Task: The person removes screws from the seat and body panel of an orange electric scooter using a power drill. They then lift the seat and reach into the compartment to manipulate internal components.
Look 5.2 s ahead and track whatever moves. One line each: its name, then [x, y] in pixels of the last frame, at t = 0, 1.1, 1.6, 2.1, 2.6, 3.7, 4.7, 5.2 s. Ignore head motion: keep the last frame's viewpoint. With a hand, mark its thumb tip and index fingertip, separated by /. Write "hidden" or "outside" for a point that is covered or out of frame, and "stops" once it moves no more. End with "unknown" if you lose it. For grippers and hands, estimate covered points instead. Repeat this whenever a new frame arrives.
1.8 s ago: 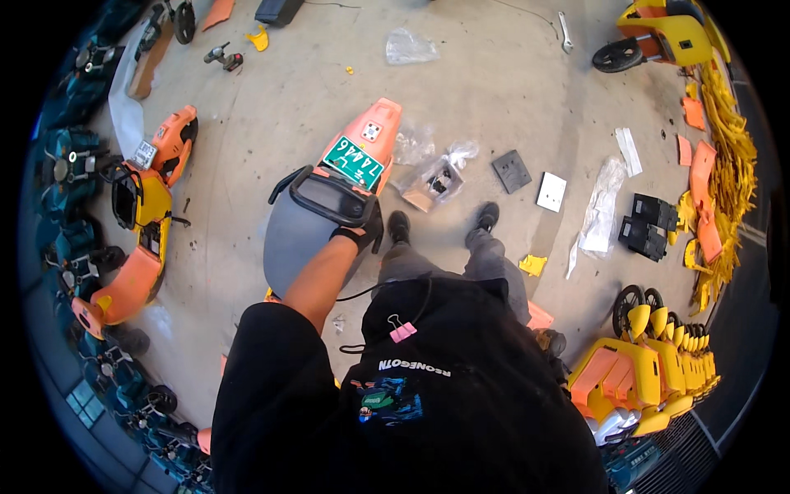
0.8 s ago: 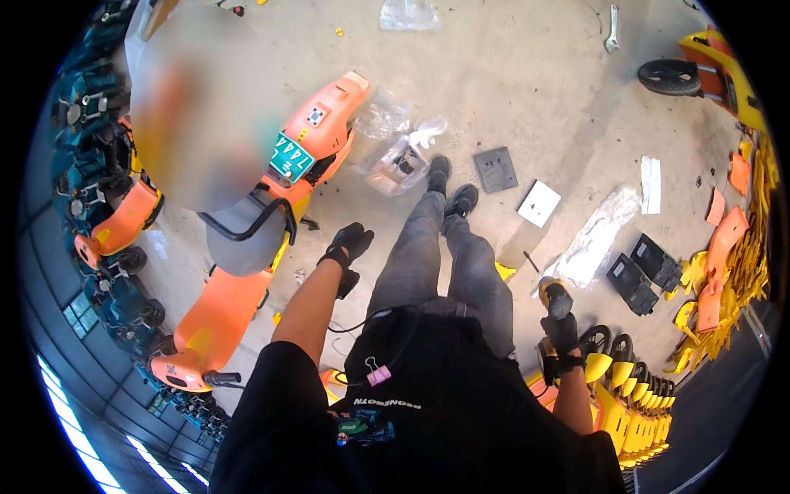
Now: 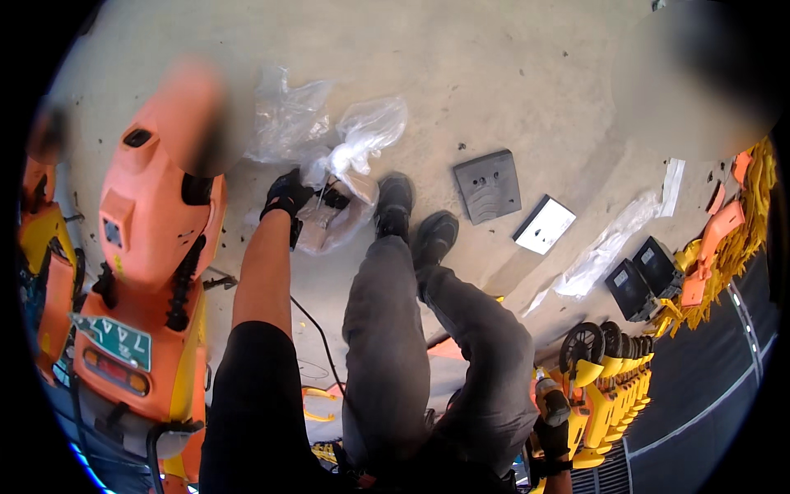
yellow and black power drill: [552, 403] [628, 411] [771, 281] hidden hidden hidden hidden hidden
plastic-lined box of screws: [331, 210] [410, 283] hidden [47, 155] hidden [40, 264] [73, 231] [97, 193]
left hand: [311, 187]/[299, 169] [295, 342]/[305, 304] [40, 290]/[61, 286] [87, 226]/[99, 235] [37, 278]/[46, 261] [55, 285]/[59, 278] [83, 249]/[89, 247] [100, 200]/[108, 204]
right hand: [536, 420]/[544, 410] [603, 426]/[625, 402] [747, 237]/[751, 205] unknown

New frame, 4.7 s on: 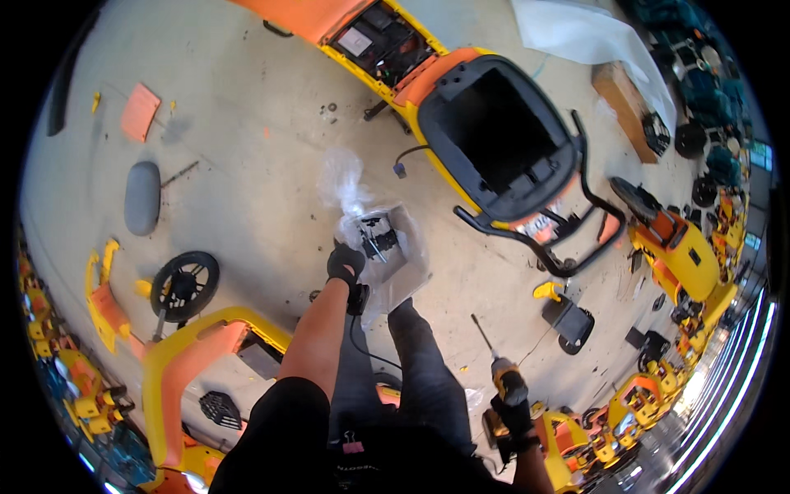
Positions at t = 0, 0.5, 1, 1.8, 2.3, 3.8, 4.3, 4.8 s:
yellow and black power drill: [507, 380] [503, 367] [510, 376] [557, 381] [542, 331] [552, 356] [539, 323] [546, 301]
plastic-lined box of screws: [386, 251] [390, 236] [389, 230] [387, 218] stops
left hand: [356, 251]/[350, 252] [379, 231]/[367, 229] [413, 162]/[416, 168] [394, 176]/[377, 170] [401, 118]/[384, 112] [535, 328]/[598, 282] [327, 144]/[312, 146] [330, 155]/[319, 154]
right hand: [494, 401]/[502, 387] [490, 385]/[499, 373] [493, 391]/[501, 378] [542, 396]/[548, 377] [510, 351]/[520, 343] [508, 368]/[520, 359] [504, 341]/[510, 328] [526, 325]/[536, 312]

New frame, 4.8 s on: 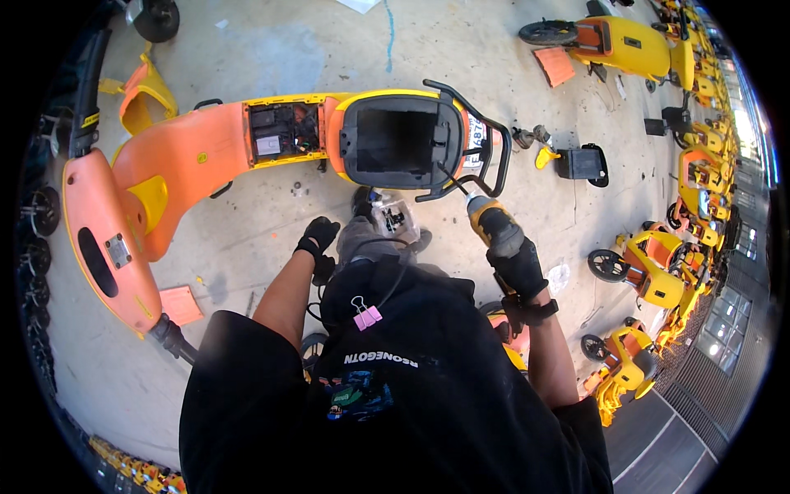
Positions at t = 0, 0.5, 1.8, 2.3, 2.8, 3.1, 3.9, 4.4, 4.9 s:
yellow and black power drill: [495, 226] [508, 230] [517, 230] [519, 192] [520, 184] [519, 185] [521, 183] [521, 179] [530, 178]
right hand: [491, 248]/[494, 235] [491, 254]/[496, 239] [501, 256]/[505, 247] [499, 220]/[504, 210] [503, 215]/[507, 207] [505, 214]/[509, 207] [501, 211]/[504, 206] [507, 208]/[508, 198] [505, 208]/[507, 197]

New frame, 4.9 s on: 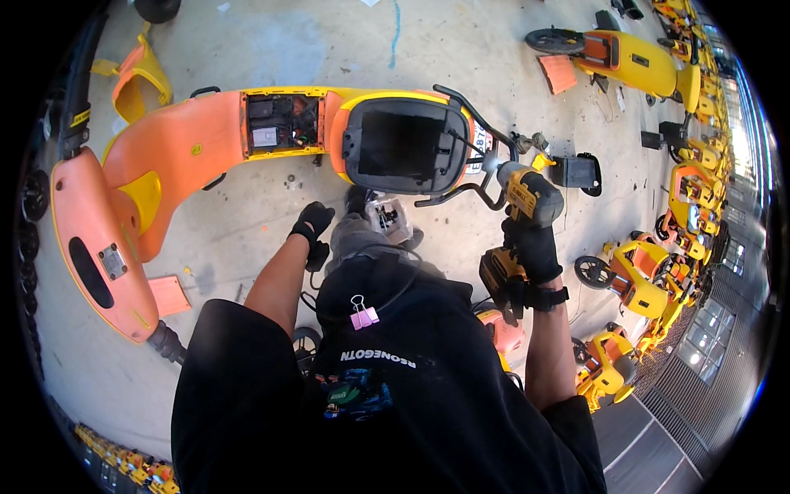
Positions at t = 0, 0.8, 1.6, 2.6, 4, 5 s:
yellow and black power drill: [530, 194] [533, 272] [514, 303] [494, 281] [504, 274] [510, 280]
black scooter seat bucket: [402, 146] [403, 145] [405, 145] [407, 147] [407, 146] [418, 151]
black cable with blue connector: hidden hidden [357, 196] hidden hidden [442, 219]
left hand: [322, 214]/[318, 218] [365, 188]/[365, 195] [345, 180]/[350, 189] [360, 192]/[362, 192] [388, 196]/[393, 197] [403, 192]/[410, 185]
right hand: [503, 223]/[505, 212] [510, 297]/[514, 282] [501, 316]/[500, 301] [488, 305]/[487, 289] [495, 296]/[496, 279] [493, 302]/[499, 286]

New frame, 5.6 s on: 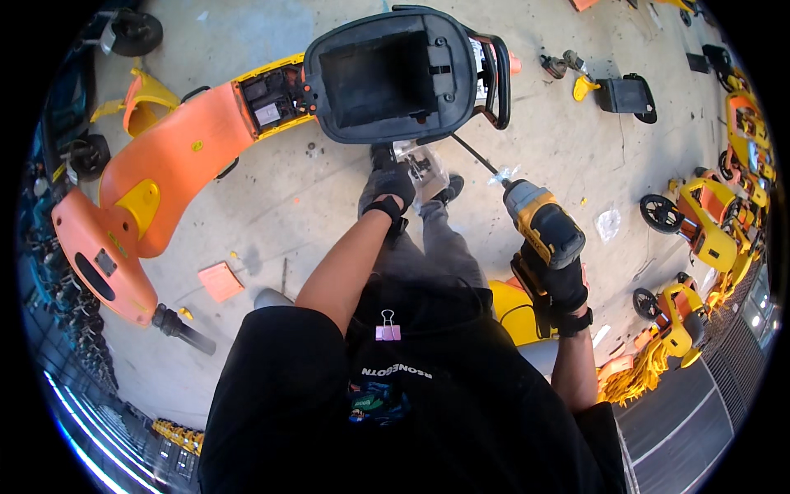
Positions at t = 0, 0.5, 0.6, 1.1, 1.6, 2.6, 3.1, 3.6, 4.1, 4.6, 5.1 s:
yellow and black power drill: [543, 224] [538, 218] [539, 220] [528, 215] [533, 216] [548, 222] [543, 224] [535, 219] stops
black cable with blue connector: hidden hidden hidden [440, 193] [411, 138] [415, 115] stops
left hand: [410, 172]/[404, 154] [400, 182]/[405, 169] [401, 188]/[406, 179] [423, 203]/[424, 197] [409, 166]/[416, 167] [446, 136]/[441, 124] [420, 117]/[428, 115] [411, 117]/[407, 104] [412, 115]/[414, 103] stops
right hand: [524, 257]/[531, 233] [522, 248]/[529, 225] [522, 248]/[530, 226] [519, 244]/[526, 223] [525, 245]/[527, 226] [536, 257]/[537, 230] [532, 258]/[532, 228] [529, 248]/[529, 230] [521, 245]/[523, 234] stops

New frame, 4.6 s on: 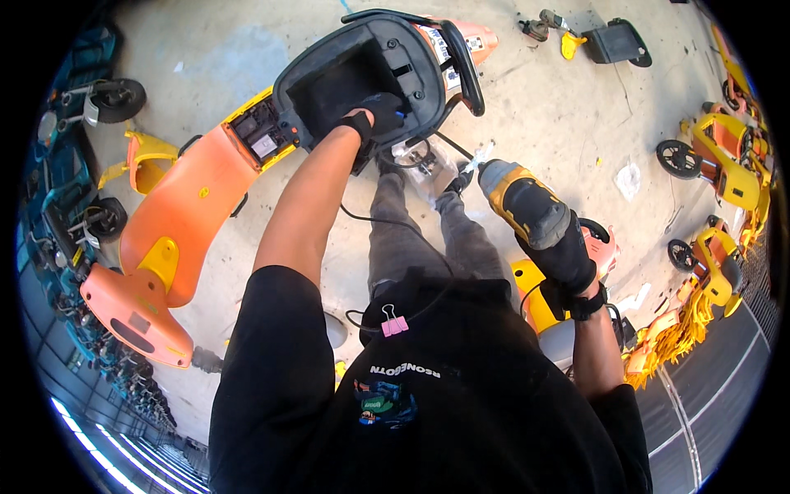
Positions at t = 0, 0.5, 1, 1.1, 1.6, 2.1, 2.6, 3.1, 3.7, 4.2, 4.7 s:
yellow and black power drill: [525, 203] [527, 203] [524, 203] [523, 204] [522, 203] [533, 215] [541, 215] [508, 175] [494, 168] [485, 149] [484, 159]
black scooter seat bucket: [353, 84] [353, 84] [353, 84] [353, 84] [353, 84] [353, 84] [362, 87] [374, 91] [378, 94] stops
black cable with blue connector: [400, 114] [398, 112] [396, 111] [396, 111] [371, 81] [361, 106] [346, 68] stops
left hand: [398, 121]/[400, 109] [396, 115]/[398, 108] [400, 116]/[399, 109] [401, 117]/[399, 107] [363, 77]/[365, 60] [352, 115]/[350, 85] [291, 78]/[271, 70] [335, 132]/[317, 133] [324, 117]/[312, 119] [324, 121]/[314, 122] [324, 121]/[319, 125]
right hand: [522, 229]/[522, 219] [523, 233]/[523, 220] [521, 234]/[522, 219] [520, 233]/[521, 217] [520, 231]/[521, 215] [527, 243]/[528, 229] [526, 245]/[531, 231] [502, 206]/[508, 195] [490, 200]/[494, 183] [489, 180]/[489, 160] [483, 193]/[486, 176]

